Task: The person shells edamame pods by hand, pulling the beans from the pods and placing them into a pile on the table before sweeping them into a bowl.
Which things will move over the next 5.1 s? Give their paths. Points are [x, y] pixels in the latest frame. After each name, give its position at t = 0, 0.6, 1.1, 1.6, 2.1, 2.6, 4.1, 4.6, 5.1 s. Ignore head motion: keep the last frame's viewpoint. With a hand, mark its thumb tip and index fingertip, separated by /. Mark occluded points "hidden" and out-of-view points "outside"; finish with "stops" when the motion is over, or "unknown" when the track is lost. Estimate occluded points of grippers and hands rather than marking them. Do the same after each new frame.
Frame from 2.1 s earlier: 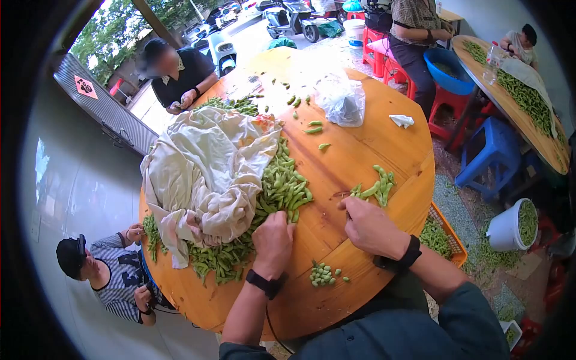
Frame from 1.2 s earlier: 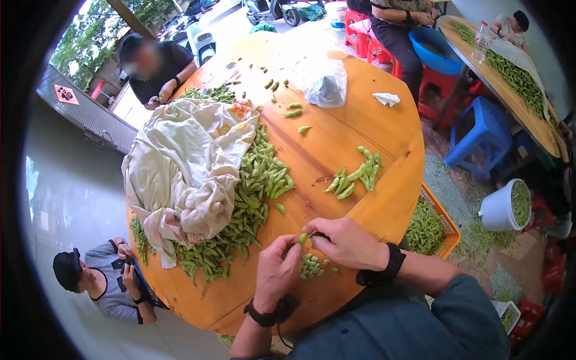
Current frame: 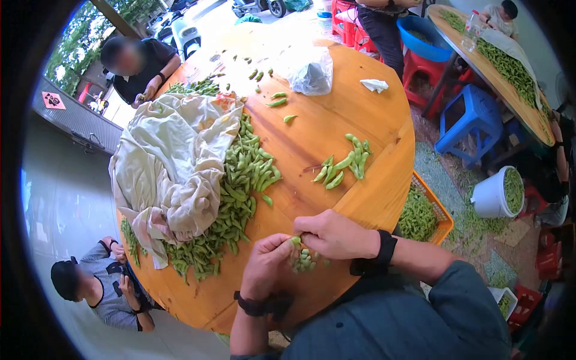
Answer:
small dark shelling tool: hidden hidden hidden [298, 234] [305, 227] [309, 225] [322, 202] [309, 222] [303, 225]
green edamame pod: [295, 240] [288, 236] [289, 237] [284, 240] [293, 241] [297, 237] hidden hidden hidden
green edamame pod: [267, 200] [267, 200] [267, 200] [267, 200] [267, 200] [267, 200] hidden [298, 228] [299, 227]
left hand: [293, 243]/[298, 245] [282, 232]/[291, 236] [283, 236]/[287, 239] [272, 235]/[277, 236] [296, 246]/[291, 243] [291, 242]/[293, 245] [271, 202]/[264, 199] [294, 231]/[293, 229] [295, 230]/[293, 231]
right hand: [305, 239]/[306, 237] [301, 236]/[304, 234] [294, 240]/[300, 231] [296, 241]/[297, 231] [298, 235]/[299, 231] [306, 239]/[299, 231] [329, 203]/[320, 195] [308, 225]/[301, 218] [306, 228]/[304, 222]

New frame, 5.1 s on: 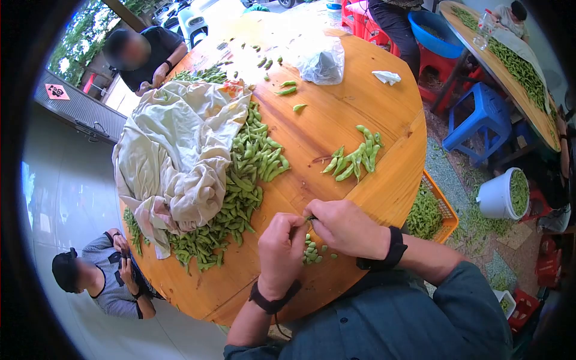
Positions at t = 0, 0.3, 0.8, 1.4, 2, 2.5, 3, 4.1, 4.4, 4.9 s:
green edamame pod: [307, 220] [304, 225] [304, 221] [299, 223] [317, 190] [330, 165] stops
green edamame pod: hidden hidden hidden hidden hidden hidden [284, 202] [303, 218] stops
left hand: [303, 223]/[301, 223] [299, 223]/[297, 221] [300, 224]/[297, 220] [290, 216]/[300, 221] [303, 226]/[296, 230] [279, 180]/[272, 170] [279, 201]/[280, 201] [297, 226]/[297, 222] [304, 226]/[297, 223] [294, 217]/[301, 221]
right hand: [314, 221]/[312, 214] [315, 220]/[313, 215] [314, 221]/[314, 218] [306, 225]/[309, 216] [323, 196]/[326, 192] [337, 196]/[333, 184] [318, 216]/[312, 211] [313, 218]/[308, 213] [314, 219]/[311, 216] [313, 219]/[312, 217]

